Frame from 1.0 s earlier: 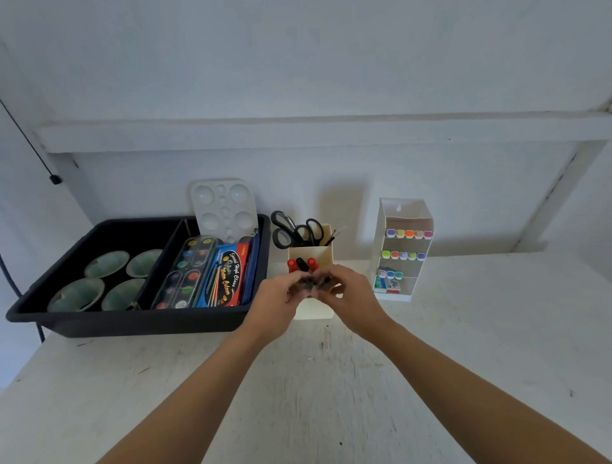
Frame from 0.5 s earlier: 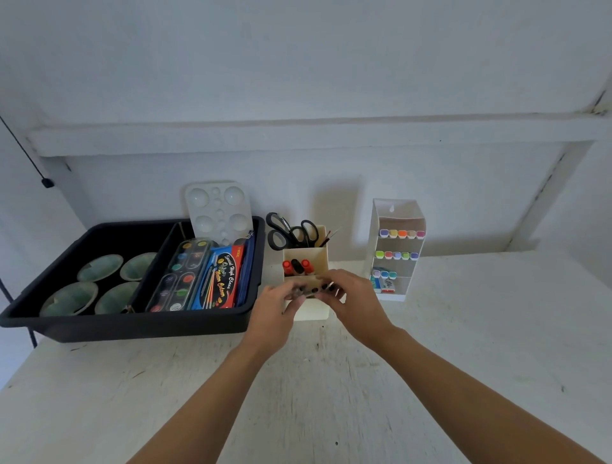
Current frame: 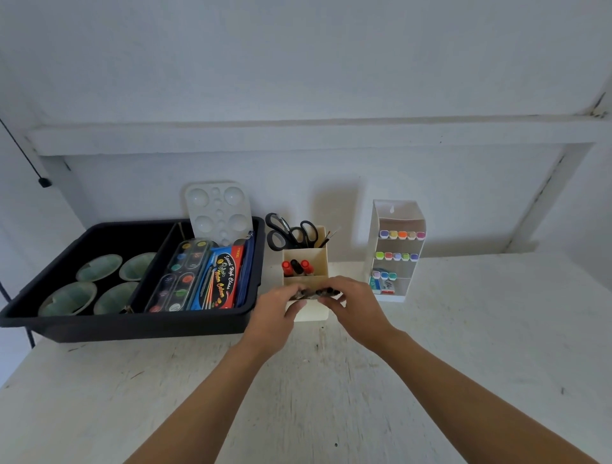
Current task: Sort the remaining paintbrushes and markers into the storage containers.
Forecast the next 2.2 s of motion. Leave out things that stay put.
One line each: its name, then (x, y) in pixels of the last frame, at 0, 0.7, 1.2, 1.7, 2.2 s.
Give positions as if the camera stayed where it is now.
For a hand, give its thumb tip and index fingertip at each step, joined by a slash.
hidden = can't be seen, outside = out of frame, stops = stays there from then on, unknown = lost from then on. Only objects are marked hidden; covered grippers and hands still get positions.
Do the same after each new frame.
left hand: (304, 301)/(306, 285) (298, 312)/(277, 283) (292, 295)/(293, 279) (291, 289)/(288, 280) (290, 290)/(290, 282)
right hand: (318, 297)/(311, 285) (322, 318)/(332, 284) (326, 300)/(330, 287) (374, 309)/(373, 307) (396, 277)/(402, 262)

